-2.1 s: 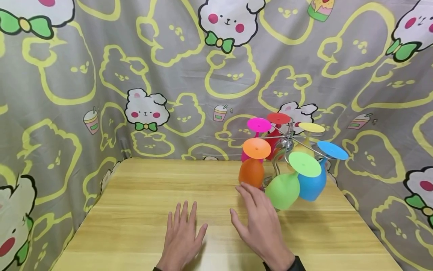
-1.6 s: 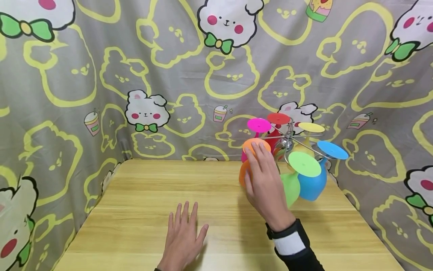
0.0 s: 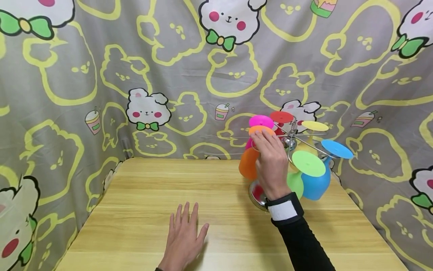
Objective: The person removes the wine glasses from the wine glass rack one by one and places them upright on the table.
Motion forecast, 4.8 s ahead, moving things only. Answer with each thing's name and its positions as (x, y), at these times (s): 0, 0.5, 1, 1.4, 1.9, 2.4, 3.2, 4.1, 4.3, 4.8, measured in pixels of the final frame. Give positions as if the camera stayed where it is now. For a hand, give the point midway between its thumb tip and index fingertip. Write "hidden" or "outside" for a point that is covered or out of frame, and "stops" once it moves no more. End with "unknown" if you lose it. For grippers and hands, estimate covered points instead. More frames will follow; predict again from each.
orange plastic wine glass: (252, 158) (255, 160) (257, 165) (251, 173) (234, 184) (232, 191) (224, 201) (209, 198) (192, 194) (158, 192)
right hand: (263, 137) (269, 141) (274, 146) (276, 155) (280, 163) (265, 183) (235, 214) (234, 207) (242, 205) (258, 216)

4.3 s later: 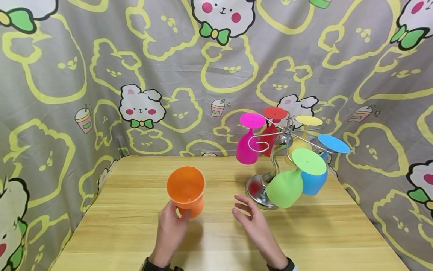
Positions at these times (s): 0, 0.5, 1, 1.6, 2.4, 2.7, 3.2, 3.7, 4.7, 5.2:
orange plastic wine glass: (187, 193) (151, 191) (142, 197) (137, 186) (127, 173) stops
left hand: (192, 206) (161, 205) (150, 210) (146, 199) (136, 187) (136, 187) (137, 189) (165, 198) (186, 211) (185, 211)
right hand: (238, 204) (255, 214) (263, 220) (258, 221) (258, 222) (259, 224) (261, 222) (257, 219) (266, 207) (321, 175)

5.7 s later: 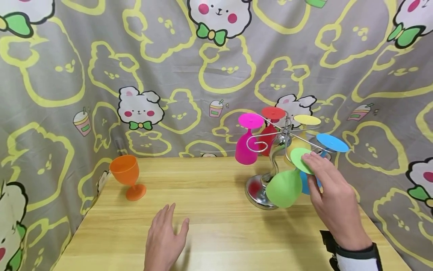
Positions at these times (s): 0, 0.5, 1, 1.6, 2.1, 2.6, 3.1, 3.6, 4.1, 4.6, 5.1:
green plastic wine glass: (287, 184) (280, 187) (274, 174) (285, 169) (294, 183) (280, 211) (258, 226) (246, 205) (233, 209) (228, 210) (223, 212)
left hand: (185, 212) (185, 213) (186, 214) (188, 215) (189, 215) (192, 214) (195, 213) (202, 214) (219, 215) (231, 221) (228, 218)
right hand: (311, 164) (306, 163) (302, 149) (314, 146) (329, 155) (322, 170) (284, 186) (259, 204) (242, 218) (234, 221) (232, 220)

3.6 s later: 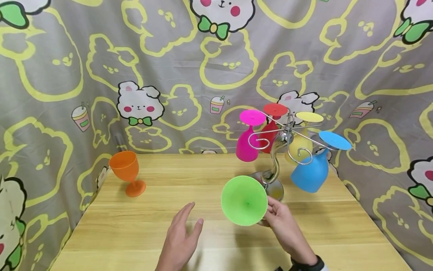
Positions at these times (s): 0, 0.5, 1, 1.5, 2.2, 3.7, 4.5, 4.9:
green plastic wine glass: (246, 202) (233, 206) (229, 206) (225, 208) (189, 200) (165, 195) (155, 176) (151, 172)
left hand: (203, 211) (220, 213) (232, 218) (230, 216) (199, 213) (173, 208) (164, 188) (160, 185)
right hand: (260, 202) (243, 216) (235, 218) (233, 218) (252, 210) (267, 218) stops

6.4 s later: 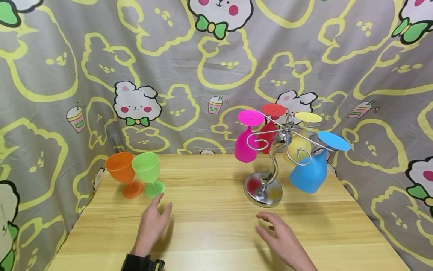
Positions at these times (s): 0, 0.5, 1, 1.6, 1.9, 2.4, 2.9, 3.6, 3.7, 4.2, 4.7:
blue plastic wine glass: (312, 170) (312, 170) (312, 170) (312, 170) (312, 170) (312, 173) (307, 176) (300, 155) (303, 154) (326, 169) (305, 191)
left hand: (169, 199) (188, 209) (188, 212) (189, 212) stops
right hand: (261, 221) (262, 218) (289, 201) (350, 163) (345, 145) (342, 144) (333, 146) (330, 127) (335, 126) (356, 139) (348, 158)

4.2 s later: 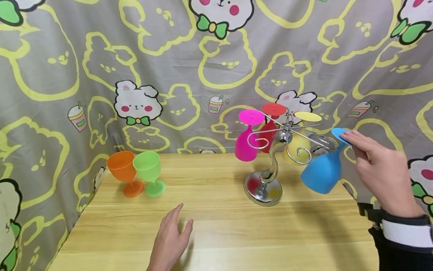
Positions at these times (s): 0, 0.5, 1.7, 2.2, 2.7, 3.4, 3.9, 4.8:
blue plastic wine glass: (325, 168) (305, 189) (232, 205) (217, 209) (212, 207) (177, 205) (150, 208) (118, 202)
left hand: (191, 212) (192, 212) (212, 212) (225, 218) (221, 216) (186, 217) (160, 219) (131, 216)
right hand: (355, 137) (348, 156) (251, 209) (234, 219) (229, 219) (239, 221) (256, 223) (260, 223)

